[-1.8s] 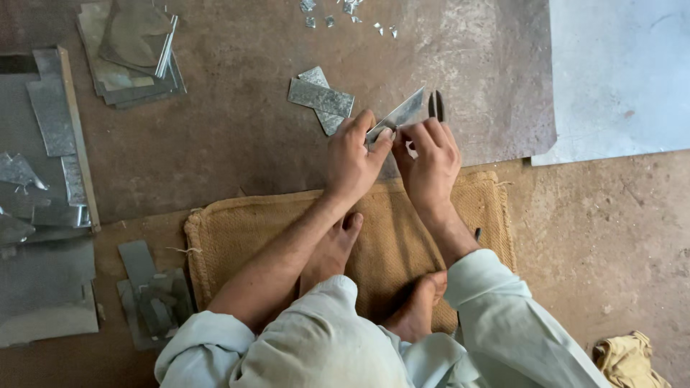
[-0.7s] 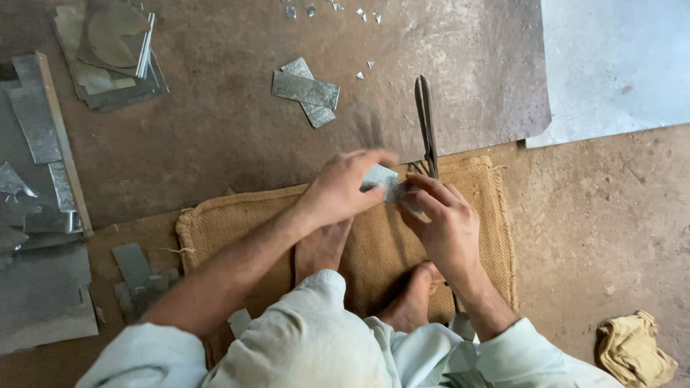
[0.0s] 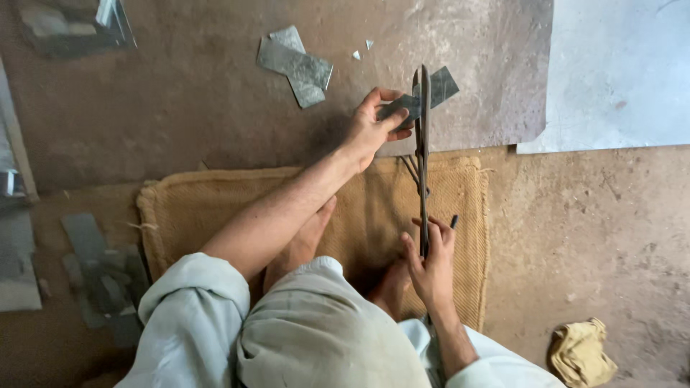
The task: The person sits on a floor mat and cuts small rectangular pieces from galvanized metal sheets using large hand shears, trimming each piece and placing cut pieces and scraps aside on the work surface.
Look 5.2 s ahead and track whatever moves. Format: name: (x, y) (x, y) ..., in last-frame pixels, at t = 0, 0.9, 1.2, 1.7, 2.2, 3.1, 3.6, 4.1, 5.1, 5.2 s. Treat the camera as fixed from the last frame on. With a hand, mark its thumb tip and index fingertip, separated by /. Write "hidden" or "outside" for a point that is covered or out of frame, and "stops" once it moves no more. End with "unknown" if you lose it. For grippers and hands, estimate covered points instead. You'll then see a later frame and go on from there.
notched galvanized metal strip: (418, 97) (423, 112) (422, 113) (421, 113) (423, 105) (422, 117) (422, 104) (376, 66) (285, 55) (307, 94)
large dark metal hand shears: (423, 175) (420, 173) (420, 175) (421, 173) (420, 174) (416, 166) (417, 135) (417, 107) (411, 79) (411, 79)
left hand: (406, 114)/(404, 101) (407, 128)/(407, 113) (409, 128)/(409, 112) (406, 127)/(404, 124) (406, 96)/(397, 85) (407, 104)/(401, 91) (410, 90)/(402, 83) (366, 87)/(359, 89) (283, 78)/(282, 76) (294, 105)/(297, 100)
right hand: (408, 238)/(419, 223) (414, 231)/(413, 237) (417, 231)/(408, 230) (414, 225)/(412, 238) (401, 237)/(409, 228) (400, 184)/(395, 181) unknown

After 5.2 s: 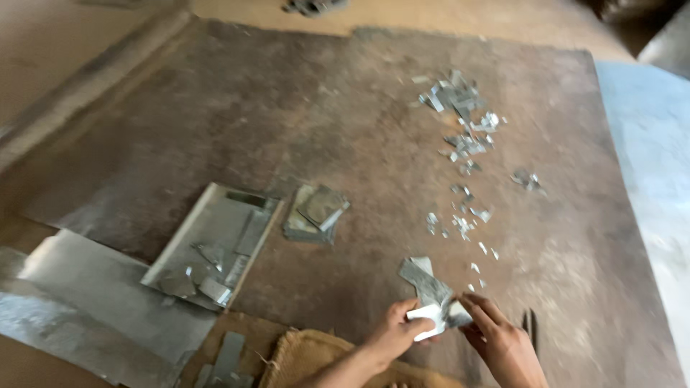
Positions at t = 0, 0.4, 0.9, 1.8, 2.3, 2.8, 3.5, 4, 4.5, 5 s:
notched galvanized metal strip: (442, 319) (459, 357) (492, 340) (508, 376) (510, 369) (510, 367) (500, 359) (500, 358) outside (492, 346)
large dark metal hand shears: (532, 334) (532, 334) outside outside outside outside outside outside outside outside
left hand: (429, 323)/(430, 321) (445, 361)/(450, 322) (493, 370)/(502, 329) outside/(509, 358) outside/(512, 352) (494, 386)/(515, 353) (487, 358)/(516, 354) (486, 361)/(520, 354) outside (493, 366)/(508, 334)
right hand: (461, 330)/(460, 290) outside/(485, 348) outside outside outside outside outside outside outside outside

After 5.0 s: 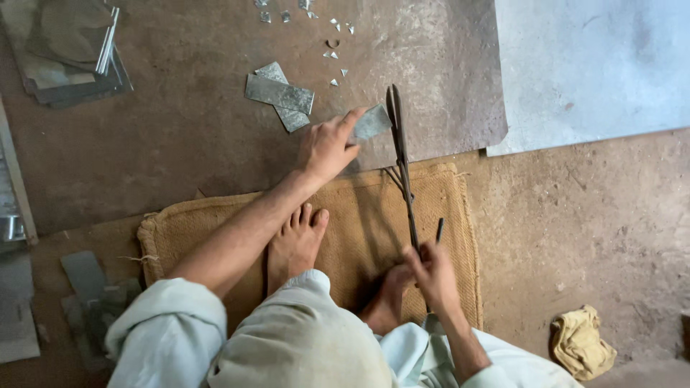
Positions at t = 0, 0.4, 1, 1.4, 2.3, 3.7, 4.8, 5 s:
notched galvanized metal strip: (358, 130) (373, 148) (374, 141) (373, 142) (368, 143) (282, 165) stops
rectangular galvanized metal strip: (279, 94) (279, 94) (279, 94) (279, 94) (279, 94) (279, 94) (350, 94) (381, 75)
left hand: (363, 147)/(370, 112) (377, 172)/(373, 133) (377, 166)/(373, 127) (364, 157)/(372, 129) (355, 142)/(372, 130) (279, 167)/(281, 160) (349, 87)/(350, 78) (383, 69)/(387, 54)
right hand: (408, 249)/(415, 252) (400, 262)/(406, 257) (411, 251)/(407, 248) (409, 250)/(415, 244) (406, 247)/(415, 243) (402, 245)/(409, 238) stops

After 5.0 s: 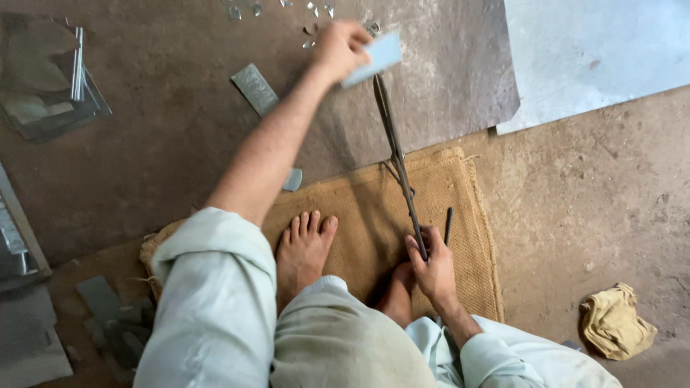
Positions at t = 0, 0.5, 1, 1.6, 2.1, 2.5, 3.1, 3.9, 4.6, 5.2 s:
rectangular galvanized metal strip: (370, 59) (317, 68) (323, 112) (332, 187) (335, 208) (364, 170) (391, 114) (390, 116) (393, 119) (393, 120)
left hand: (372, 52)/(375, 34) (317, 66)/(318, 53) outside (344, 218)/(340, 142) (338, 211)/(345, 168) (343, 178)/(357, 158) (385, 132)/(383, 113) (383, 133)/(381, 114) (384, 137)/(385, 142) (377, 113)/(368, 108)
right hand: (408, 239)/(418, 231) (408, 237)/(418, 228) (407, 240)/(425, 223) (331, 222)/(337, 182) (337, 240)/(344, 197) (387, 220)/(416, 175) (404, 265)/(416, 245) (417, 243)/(423, 241) (420, 245)/(426, 235) (416, 256)/(415, 246)

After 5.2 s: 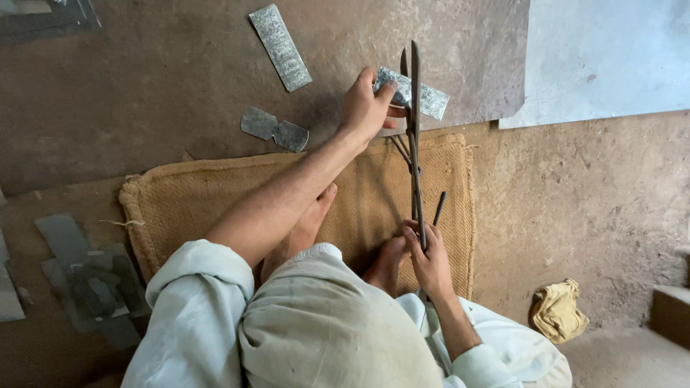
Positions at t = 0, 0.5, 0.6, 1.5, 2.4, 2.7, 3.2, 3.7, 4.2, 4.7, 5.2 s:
rectangular galvanized metal strip: (412, 94) (411, 95) (413, 94) (413, 102) (366, 89) (339, 118) (285, 113) (348, 144) (336, 174) (333, 174) (351, 170)
left hand: (394, 84)/(384, 78) (392, 83)/(387, 76) (391, 85)/(390, 74) (395, 89)/(392, 87) (354, 108)/(343, 118) (333, 137)/(316, 139) (286, 138)/(280, 135) (335, 191)/(325, 170) (337, 182)/(343, 134) (327, 176)/(333, 134) (337, 165)/(349, 130)
right hand: (409, 232)/(408, 223) (397, 228)/(401, 226) (401, 226)/(405, 225) (404, 223)/(399, 232) (399, 139)/(411, 131) (348, 136)/(363, 128) (349, 81)/(361, 59) (353, 176)/(346, 160) (340, 203)/(343, 167) (339, 213)/(344, 181) (361, 194)/(359, 170)

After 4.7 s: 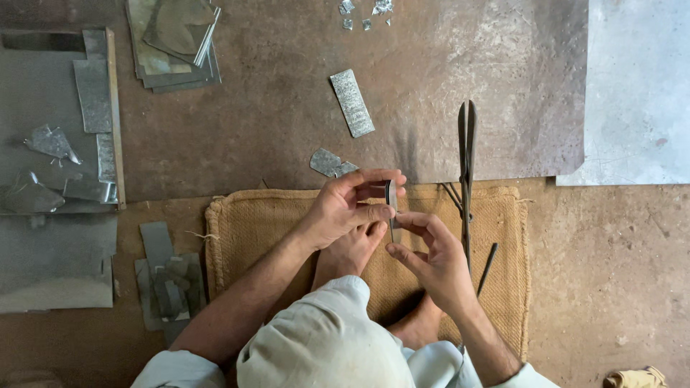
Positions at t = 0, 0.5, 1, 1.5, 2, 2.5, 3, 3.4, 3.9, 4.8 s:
rectangular galvanized metal strip: (391, 213) (407, 211) (456, 109) (466, 144) (466, 148) (464, 146) (464, 153) (465, 150) stops
left hand: (387, 213)/(396, 177) (394, 206)/(408, 176) (432, 118)/(441, 99) (447, 148)/(454, 133) (447, 151)/(454, 137) (447, 150)/(453, 136) (444, 158)/(451, 143) (443, 162)/(444, 148) stops
right hand: (392, 250)/(400, 221) (414, 235)/(415, 212) (448, 260)/(472, 246) (457, 270)/(455, 254) (457, 271)/(455, 255) (452, 263)/(452, 262) (456, 269)/(453, 258) (461, 265)/(448, 264) (458, 267)/(450, 264) (453, 263)/(452, 268)

